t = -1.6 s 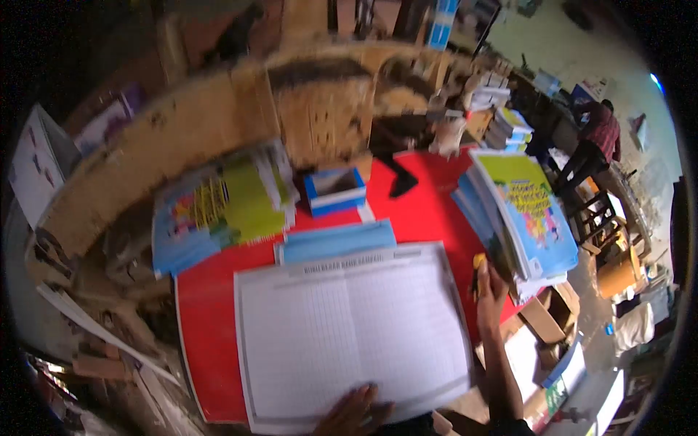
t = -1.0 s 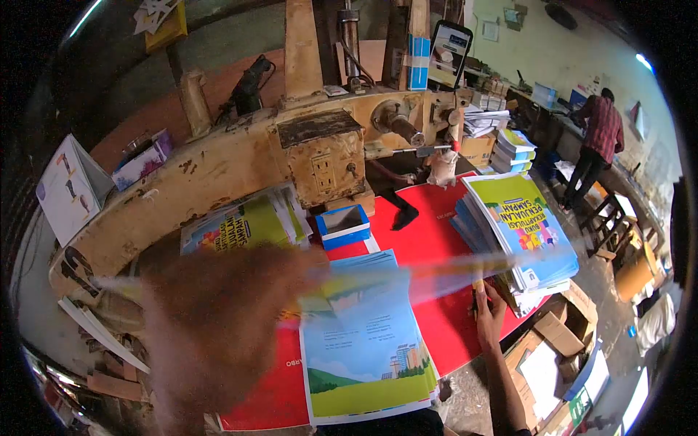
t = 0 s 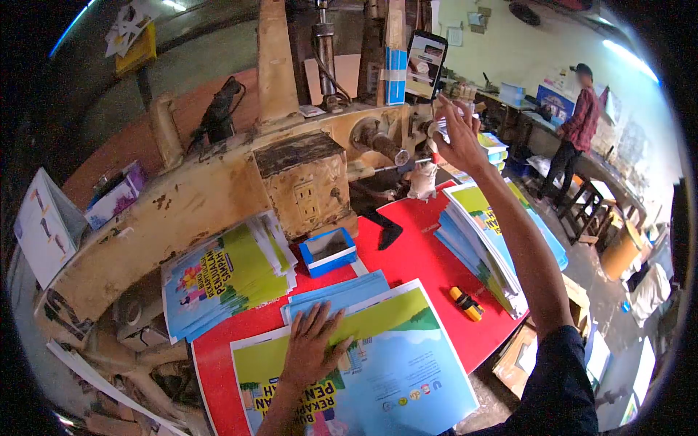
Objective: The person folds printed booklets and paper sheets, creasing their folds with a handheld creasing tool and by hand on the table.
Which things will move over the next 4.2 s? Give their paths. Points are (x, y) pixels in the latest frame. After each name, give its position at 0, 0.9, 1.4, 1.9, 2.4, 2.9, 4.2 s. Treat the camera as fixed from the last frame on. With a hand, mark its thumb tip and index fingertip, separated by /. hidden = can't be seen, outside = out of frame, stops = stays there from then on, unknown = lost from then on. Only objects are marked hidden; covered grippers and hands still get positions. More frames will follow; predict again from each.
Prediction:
right hand: (438, 133)/(439, 97) (428, 131)/(429, 101) (428, 143)/(422, 124) (425, 139)/(418, 118) (434, 119)/(427, 81) (435, 116)/(430, 90) (456, 320)/(462, 295)

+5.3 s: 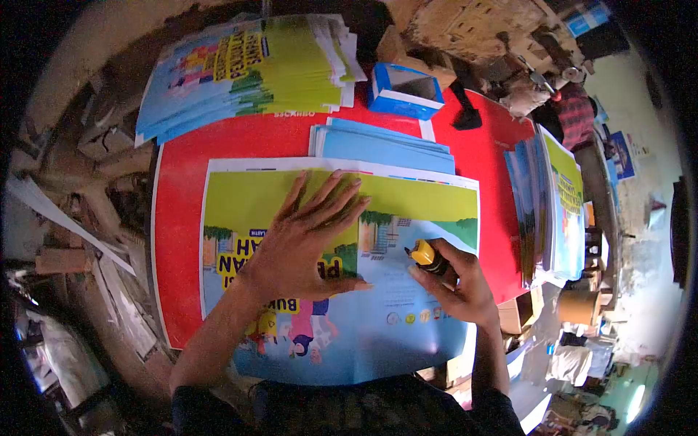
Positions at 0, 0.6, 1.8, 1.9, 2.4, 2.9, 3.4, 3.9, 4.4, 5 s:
open printed booklet with green and blue cover: (347, 267) (343, 271) (336, 267) (338, 264) (337, 265) (348, 263) (341, 266) (336, 261) (335, 255) (335, 269)
yellow and black handheld tool: (434, 263) (383, 248) (382, 248) (386, 243) (371, 251) (428, 226) (442, 237) (465, 242) (471, 247) (475, 245)
left hand: (362, 287)/(364, 197) (358, 279)/(355, 208) (355, 267)/(357, 203) (353, 264)/(358, 204) (348, 256)/(357, 207) (350, 265)/(362, 234) (338, 259)/(370, 245) (330, 261)/(370, 238) (335, 257)/(365, 244) (345, 251)/(347, 236)
right hand: (412, 276)/(418, 249) (377, 265)/(366, 233) (379, 262)/(371, 233) (380, 260)/(374, 228) (378, 268)/(362, 235) (412, 238)/(423, 205) (410, 244)/(421, 214) (415, 248)/(427, 217) stops

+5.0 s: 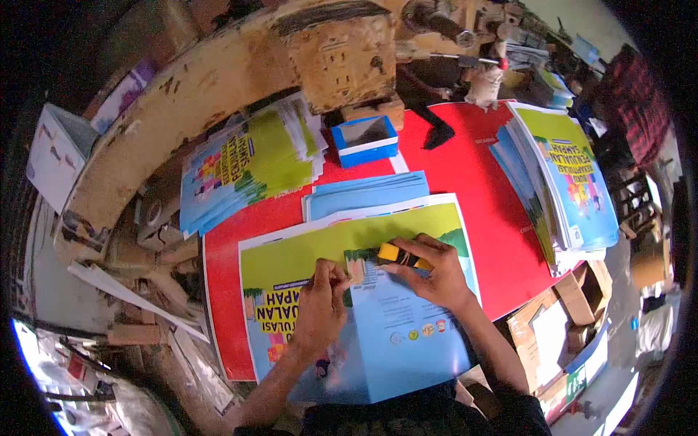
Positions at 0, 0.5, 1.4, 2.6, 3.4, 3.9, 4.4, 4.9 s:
open printed booklet with green and blue cover: (353, 305) (353, 305) (338, 308) (343, 306) (339, 300) stops
yellow and black handheld tool: (405, 257) (389, 260) (340, 285) (340, 285) (348, 338) (354, 331) (372, 337) (495, 235)
left hand: (340, 287)/(335, 275) (339, 287)/(336, 274) (333, 322)/(327, 244) (357, 388)/(362, 336) (363, 347)/(352, 292) unknown
right hand: (392, 271)/(395, 244) (390, 270)/(391, 243) (349, 293)/(346, 282) (376, 115)/(387, 119) (396, 347)/(374, 326) (375, 343)/(374, 322) (400, 337)/(370, 331) (488, 238)/(498, 218)

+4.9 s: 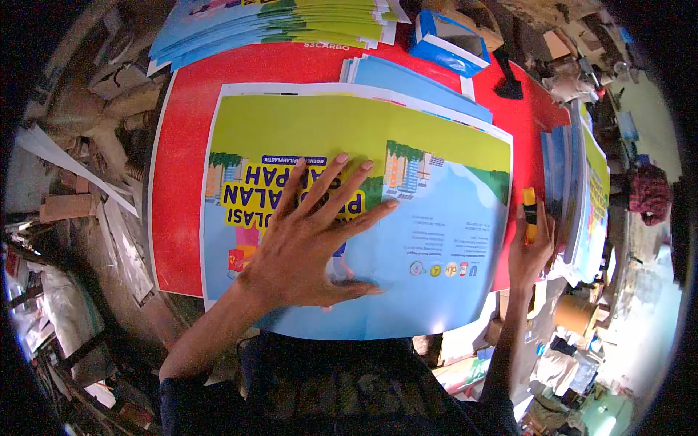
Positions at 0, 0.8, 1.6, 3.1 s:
open printed booklet with green and blue cover: (363, 210) (369, 208) (357, 201) (380, 202)
right hand: (521, 213)/(536, 201) (390, 290)/(366, 270) (370, 291)/(373, 262) (371, 97)/(392, 94)

